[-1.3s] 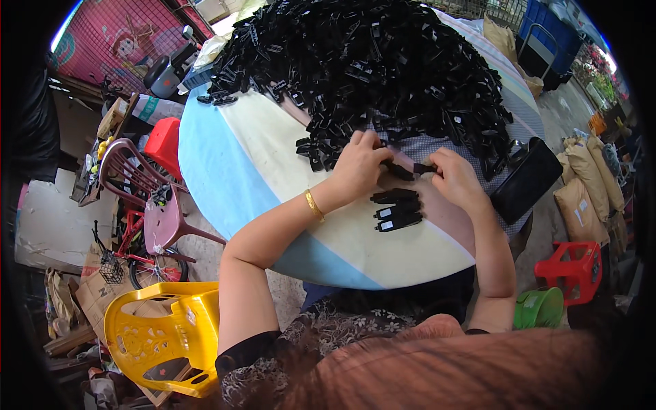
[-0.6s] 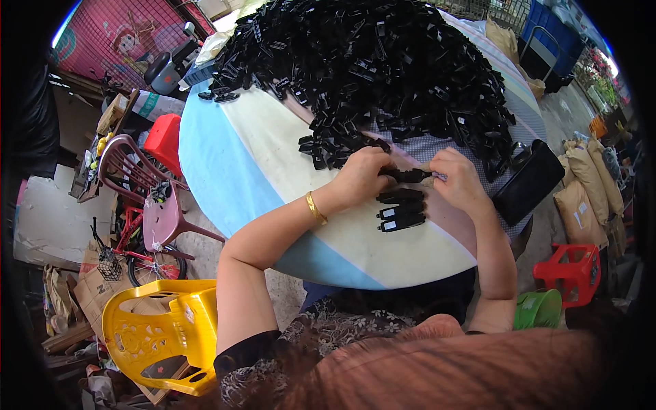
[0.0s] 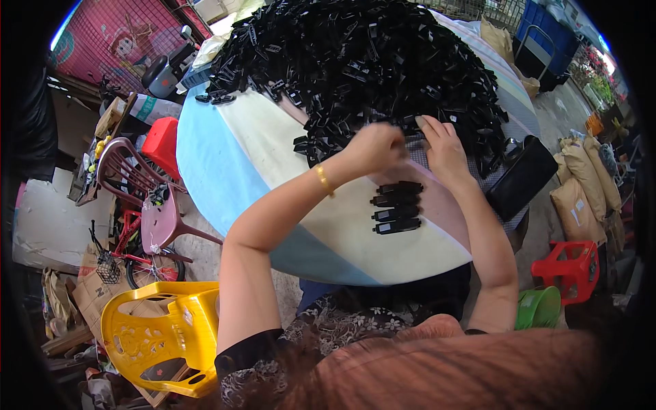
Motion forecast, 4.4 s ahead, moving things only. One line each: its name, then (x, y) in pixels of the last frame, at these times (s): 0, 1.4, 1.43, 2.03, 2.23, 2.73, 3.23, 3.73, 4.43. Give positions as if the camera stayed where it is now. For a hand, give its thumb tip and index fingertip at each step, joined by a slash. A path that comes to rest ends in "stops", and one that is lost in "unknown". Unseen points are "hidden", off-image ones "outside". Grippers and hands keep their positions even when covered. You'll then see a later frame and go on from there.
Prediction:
black plastic clip with white label: hidden (370, 173) (368, 173) (372, 172) (374, 171) (383, 202) stops
left hand: (398, 156)/(397, 147) (378, 178)/(384, 166) (379, 178)/(385, 166) (376, 177)/(380, 164) (380, 177)/(383, 166) (373, 128)/(369, 120) (354, 110)/(360, 105) (377, 180)/(385, 169) (373, 170)/(381, 161)
right hand: (425, 144)/(418, 128) (404, 156)/(400, 148) (404, 162)/(401, 154) (422, 170)/(415, 164) (423, 168)/(416, 165) (431, 147)/(435, 135) (423, 155)/(420, 135) (415, 173)/(404, 155) (420, 167)/(410, 162)

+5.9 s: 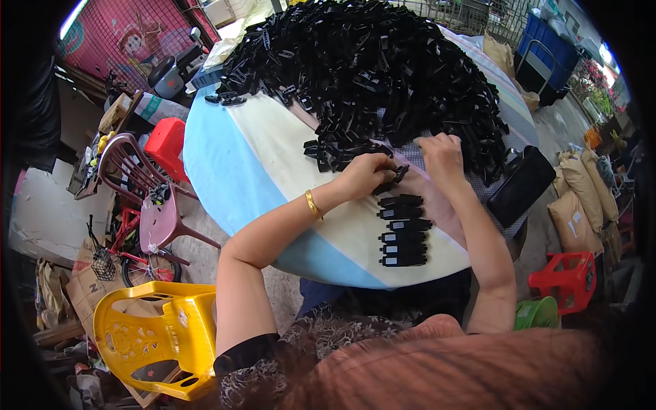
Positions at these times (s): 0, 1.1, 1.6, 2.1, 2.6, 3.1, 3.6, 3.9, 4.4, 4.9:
black plastic clip: (392, 178) (390, 175) (384, 214) stops
black plastic clip with white label: hidden hidden hidden (388, 104) (393, 171) (395, 187) (400, 186) (403, 210) stops
left hand: (394, 176)/(395, 172) (374, 183)/(377, 176) (389, 182)/(386, 175) (394, 117)/(386, 103) (388, 186)/(389, 169) (378, 185)/(389, 173) (385, 192)/(387, 185) (386, 157)/(388, 150) (367, 84)/(368, 78) (383, 186)/(384, 173)
right hand: (423, 153)/(418, 144) (421, 181)/(415, 174) (415, 154)/(412, 140) (432, 156)/(429, 139) (411, 171)/(406, 169) (409, 192)/(405, 178) (417, 189)/(412, 181) (425, 170)/(421, 157) (424, 161)/(416, 149) (413, 184)/(411, 176)

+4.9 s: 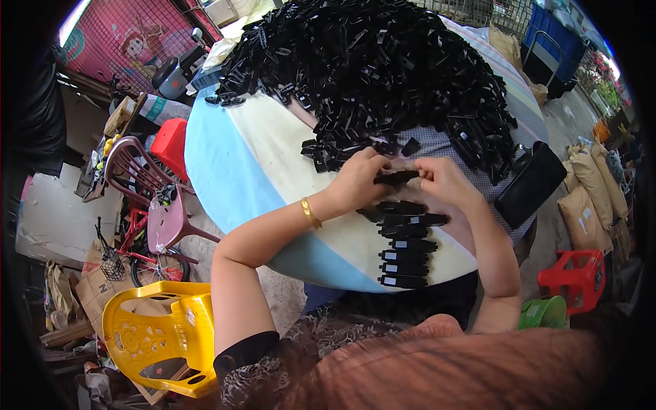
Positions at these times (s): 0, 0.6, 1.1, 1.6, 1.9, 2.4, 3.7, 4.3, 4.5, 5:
black plastic clip with white label: (396, 177) (389, 180) (395, 204) stops
black plastic clip with white label: hidden hidden hidden (391, 163) (388, 176) (395, 175) (400, 212) stops
black plastic clip with white label: hidden hidden hidden hidden hidden hidden (428, 176) (396, 178) (398, 179) (401, 207)
left hand: (383, 186)/(384, 172) (380, 185)/(384, 176) (371, 102)/(351, 93) (397, 171)/(401, 140) (383, 175)/(401, 158) (389, 185)/(389, 175) (411, 177)/(411, 167) (385, 183)/(388, 173) (385, 182)/(387, 172) (394, 172)/(397, 164)
right hand: (415, 183)/(413, 174) (414, 181)/(409, 178) (423, 162)/(410, 146) (434, 174)/(429, 161) (428, 173)/(425, 161) (426, 181)/(423, 175) (455, 142)/(453, 131) (424, 182)/(414, 169) (425, 178)/(416, 170) (428, 141)/(428, 123)

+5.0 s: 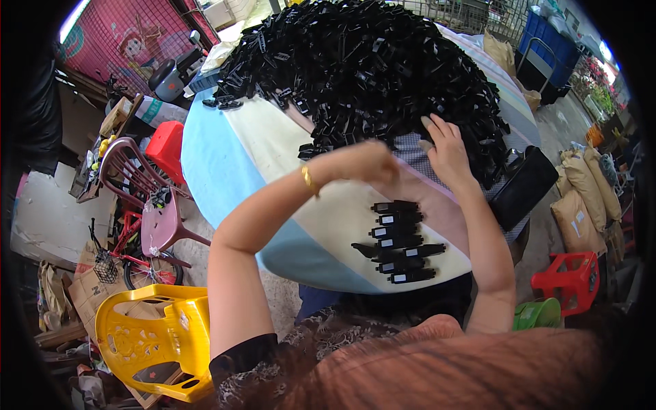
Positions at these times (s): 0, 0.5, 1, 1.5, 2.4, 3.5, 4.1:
black plastic clip with white label: hidden hidden (387, 182) (379, 189) (385, 180) (392, 218) (392, 218)
left hand: (388, 176)/(391, 168) (380, 107)/(382, 97) (375, 194)/(386, 178) (381, 183)/(402, 173) (372, 186)/(380, 177) (377, 194)/(385, 180) (368, 187)/(382, 173)
right hand: (421, 146)/(422, 127) (424, 155)/(419, 144) (422, 162)/(412, 156) (420, 184)/(416, 173) (419, 178)/(411, 175) (422, 158)/(417, 144) (417, 199)/(411, 190)

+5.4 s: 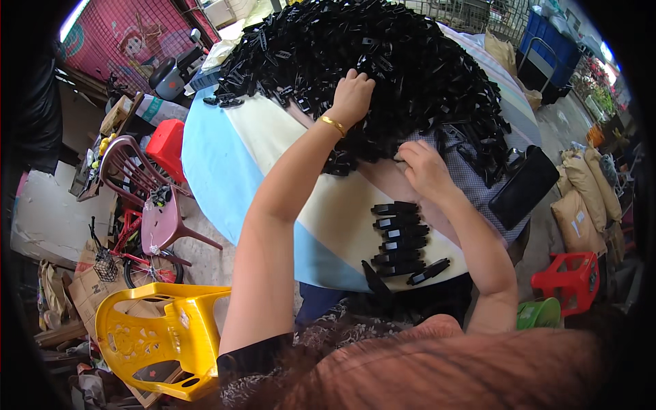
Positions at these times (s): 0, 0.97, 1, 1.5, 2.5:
black plastic clip: hidden (386, 187) (390, 187) (398, 188) (395, 202)
left hand: (367, 97)/(371, 88) (376, 177)/(396, 175) (376, 177)/(395, 175) (385, 194)/(387, 184) (377, 165)/(381, 152)
right hand: (406, 168)/(400, 158) (426, 178)/(422, 167) (425, 178)/(422, 166) (418, 189)/(414, 182) (424, 178)/(418, 168)

